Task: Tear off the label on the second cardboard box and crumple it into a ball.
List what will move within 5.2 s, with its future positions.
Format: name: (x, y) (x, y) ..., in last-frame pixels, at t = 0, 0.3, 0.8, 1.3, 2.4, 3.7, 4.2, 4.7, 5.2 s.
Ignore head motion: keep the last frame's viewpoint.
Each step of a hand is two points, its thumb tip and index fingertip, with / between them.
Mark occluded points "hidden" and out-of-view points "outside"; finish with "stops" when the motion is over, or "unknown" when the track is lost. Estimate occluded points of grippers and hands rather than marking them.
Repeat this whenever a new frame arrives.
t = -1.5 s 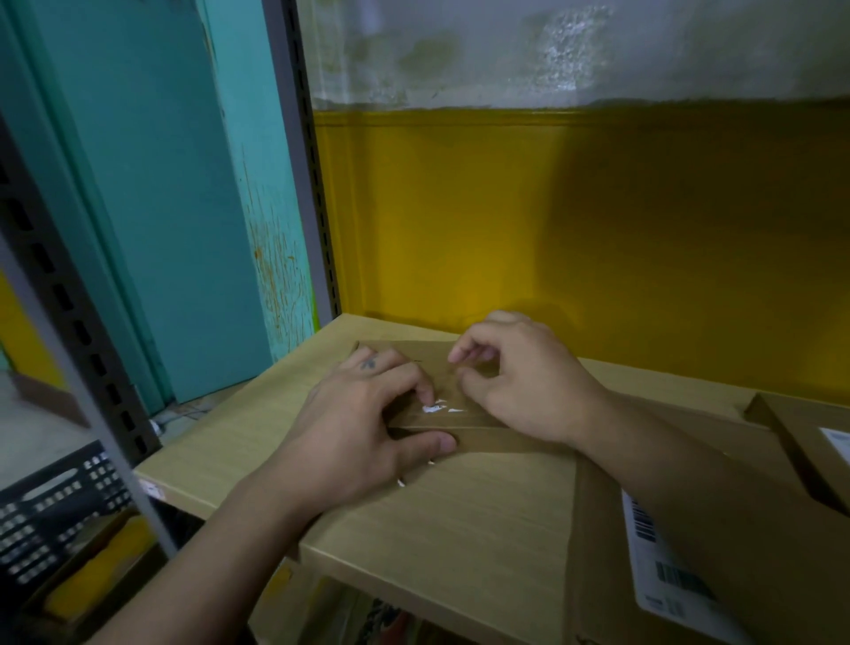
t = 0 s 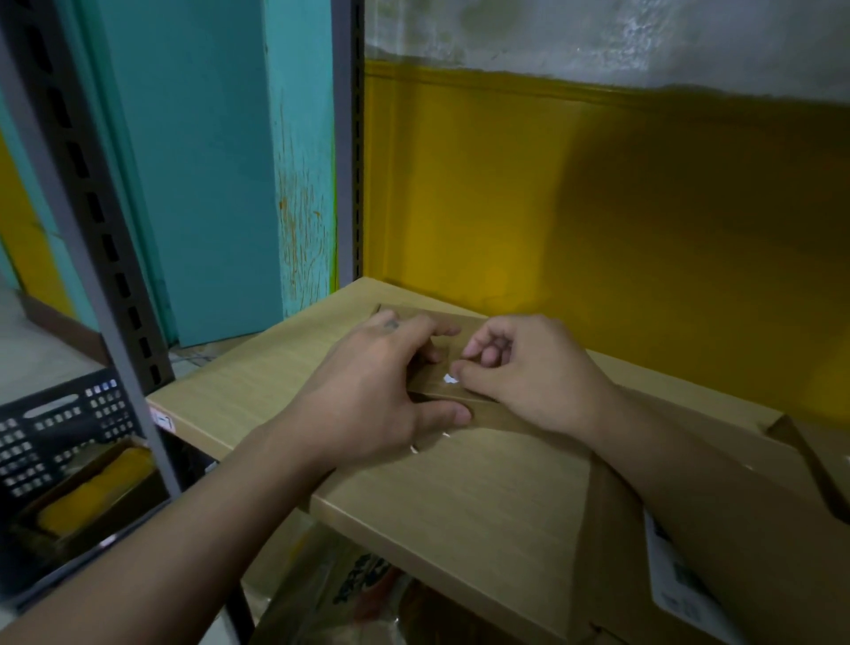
left hand: (476, 420)/(468, 323) (476, 421)/(469, 322) (474, 418)/(463, 329) (476, 418)/(446, 380) (478, 416)/(446, 377) (476, 416)/(444, 379) (478, 415)/(444, 377) (475, 417)/(444, 376) (480, 406)/(476, 362)
right hand: (447, 368)/(465, 363) (450, 366)/(462, 366) (453, 367)/(463, 362) (456, 368)/(467, 370) (453, 368)/(463, 374) (455, 362)/(468, 373) (467, 355)/(458, 358) (496, 339)/(477, 353) (504, 324)/(503, 352)

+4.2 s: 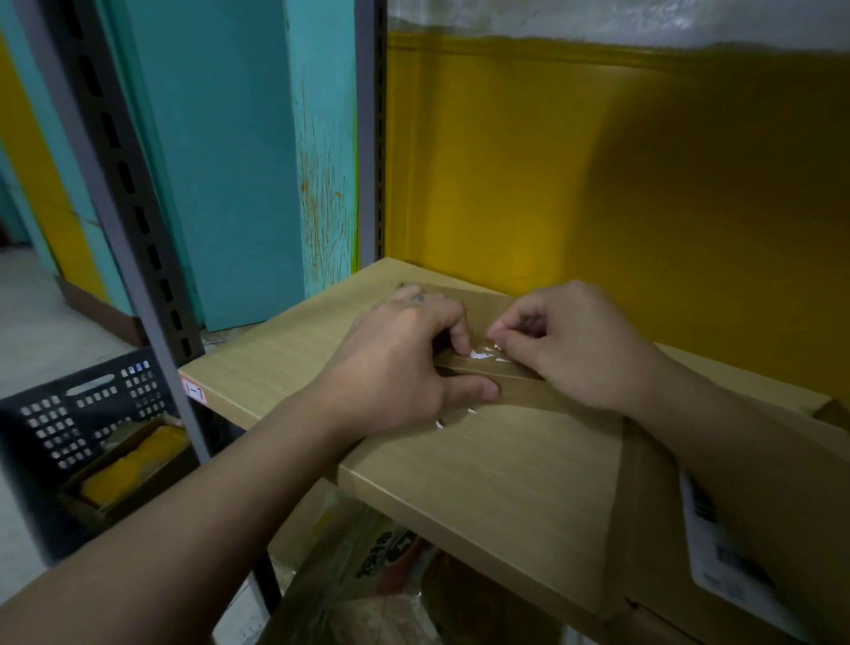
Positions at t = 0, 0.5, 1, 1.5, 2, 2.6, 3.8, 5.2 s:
left hand: (505, 392)/(470, 354) (502, 394)/(470, 353) (507, 383)/(502, 339) (492, 391)/(487, 336) (487, 348)/(489, 351) (498, 354)/(487, 348) (494, 365)/(487, 361) (478, 353)/(492, 359)
right hand: (493, 333)/(484, 336) (523, 316)/(504, 330) (532, 300)/(531, 329) (503, 313)/(516, 313) (500, 308)/(514, 327) (495, 318)/(507, 332) (504, 314)/(511, 334) (531, 295)/(497, 295)

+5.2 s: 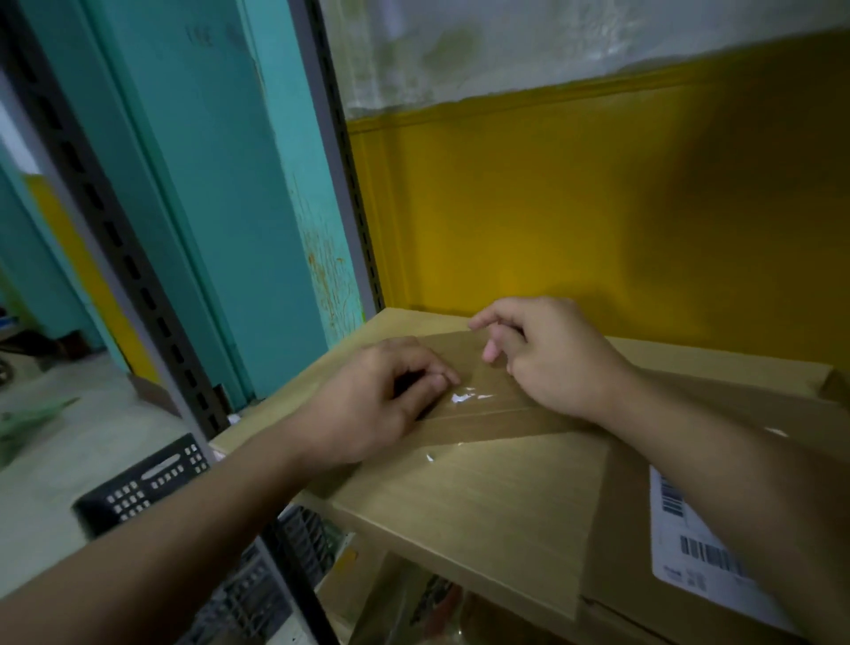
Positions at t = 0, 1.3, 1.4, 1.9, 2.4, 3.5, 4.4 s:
left hand: (449, 385)/(465, 388) (469, 428)/(468, 390) (469, 427)/(470, 390) (477, 432)/(473, 392) (476, 428)/(471, 389) (481, 431)/(473, 390) (484, 426)/(469, 382)
right hand: (494, 323)/(466, 328) (483, 339)/(464, 349) (495, 328)/(475, 336) (485, 341)/(469, 347) (485, 346)/(468, 353) (488, 346)/(471, 355) (489, 346)/(473, 358)

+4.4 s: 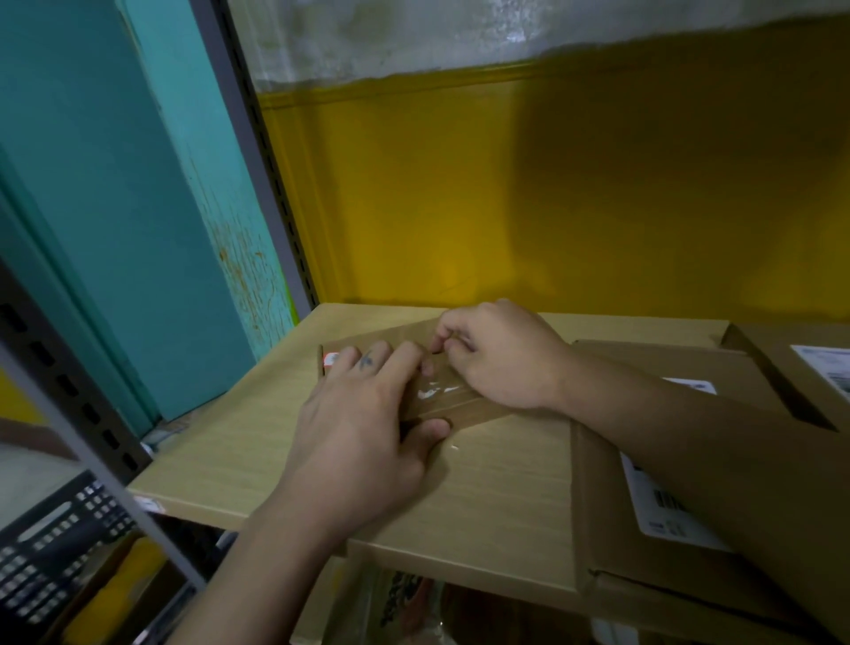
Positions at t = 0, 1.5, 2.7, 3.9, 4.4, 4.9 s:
left hand: (457, 417)/(437, 374) (460, 416)/(439, 376) (468, 416)/(427, 386) (474, 407)/(426, 386) stops
right hand: (447, 334)/(431, 348) (460, 291)/(433, 300) (435, 330)/(406, 353) (444, 348)/(434, 356) stops

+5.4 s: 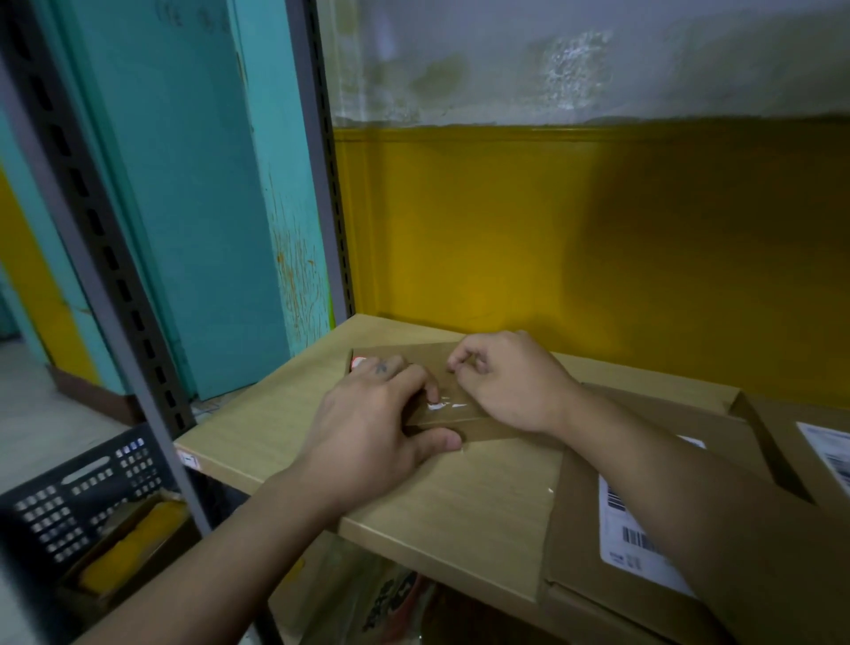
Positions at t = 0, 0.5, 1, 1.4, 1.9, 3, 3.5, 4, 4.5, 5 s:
left hand: (470, 440)/(439, 399) (462, 437)/(429, 400) (459, 436)/(431, 393) (462, 433)/(433, 403) (465, 421)/(446, 377) (447, 434)/(422, 374) (444, 435)/(416, 378) (443, 434)/(419, 370) (442, 433)/(418, 382) (444, 432)/(416, 398)
right hand: (455, 364)/(447, 371) (449, 367)/(449, 379) (446, 364)/(444, 373) (441, 380)/(441, 394) (444, 380)/(453, 397) (420, 395)/(420, 408) (426, 394)/(422, 406) (442, 382)/(439, 400) (422, 391)/(418, 408) (421, 393)/(421, 410)

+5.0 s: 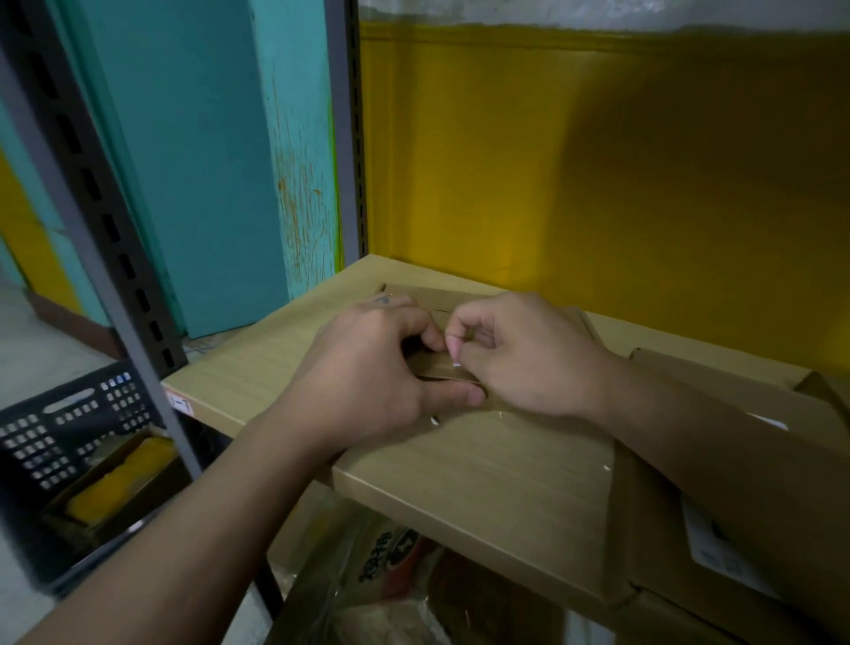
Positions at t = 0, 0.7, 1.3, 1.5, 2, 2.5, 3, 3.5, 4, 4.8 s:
left hand: (491, 395)/(451, 353) (489, 394)/(450, 351) (491, 393)/(452, 350) (491, 393)/(452, 352) (489, 395)/(449, 355) (490, 394)/(448, 354) (489, 394)/(467, 333) (496, 385)/(490, 349) (486, 340)/(487, 350) (452, 339)/(485, 351)
right hand: (456, 347)/(457, 367) (469, 352)/(457, 366) (480, 347)/(466, 354) (470, 352)/(456, 364) (466, 357)/(459, 368) (471, 359)/(468, 377) (499, 293)/(499, 300) (494, 318)/(487, 322) (492, 322)/(485, 328) (492, 325)/(489, 338)

